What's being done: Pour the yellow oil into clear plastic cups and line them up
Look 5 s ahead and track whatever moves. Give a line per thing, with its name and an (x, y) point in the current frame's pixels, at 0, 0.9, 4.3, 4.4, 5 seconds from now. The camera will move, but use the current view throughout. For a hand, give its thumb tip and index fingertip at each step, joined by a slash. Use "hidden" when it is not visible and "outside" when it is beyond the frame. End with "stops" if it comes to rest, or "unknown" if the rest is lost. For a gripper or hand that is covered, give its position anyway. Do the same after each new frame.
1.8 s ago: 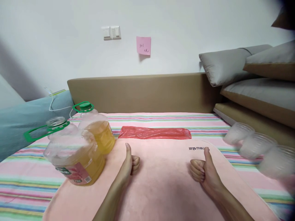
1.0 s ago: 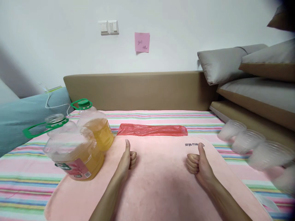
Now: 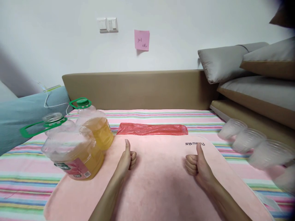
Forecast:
stack of clear plastic cups: (287, 179) (287, 179) outside outside (167, 144)
right hand: (197, 144)/(198, 165) (197, 143)/(198, 164) (293, 177)/outside outside (163, 153)/(165, 145)

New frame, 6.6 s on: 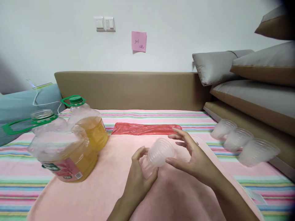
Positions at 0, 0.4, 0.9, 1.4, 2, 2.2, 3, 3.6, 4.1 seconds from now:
stack of clear plastic cups: (159, 155) (158, 155) (158, 156) (159, 158) (160, 157) (158, 159) (129, 140) (130, 141) (133, 141)
single clear plastic cup: hidden hidden hidden hidden hidden (168, 150) (161, 160) (157, 162) (158, 161)
left hand: (154, 167)/(143, 148) (153, 167)/(144, 148) (155, 169)/(148, 149) (156, 173)/(157, 155) (155, 173)/(158, 155) (154, 173)/(158, 155) (136, 150)/(111, 138) (137, 152)/(114, 138) (139, 153)/(116, 138)
right hand: (166, 158)/(173, 129) (166, 158)/(172, 131) (167, 157)/(170, 132) (165, 157)/(169, 134) (165, 156)/(169, 134) (170, 150)/(175, 129) (159, 162)/(163, 136) (157, 168)/(160, 141) (155, 167)/(161, 140)

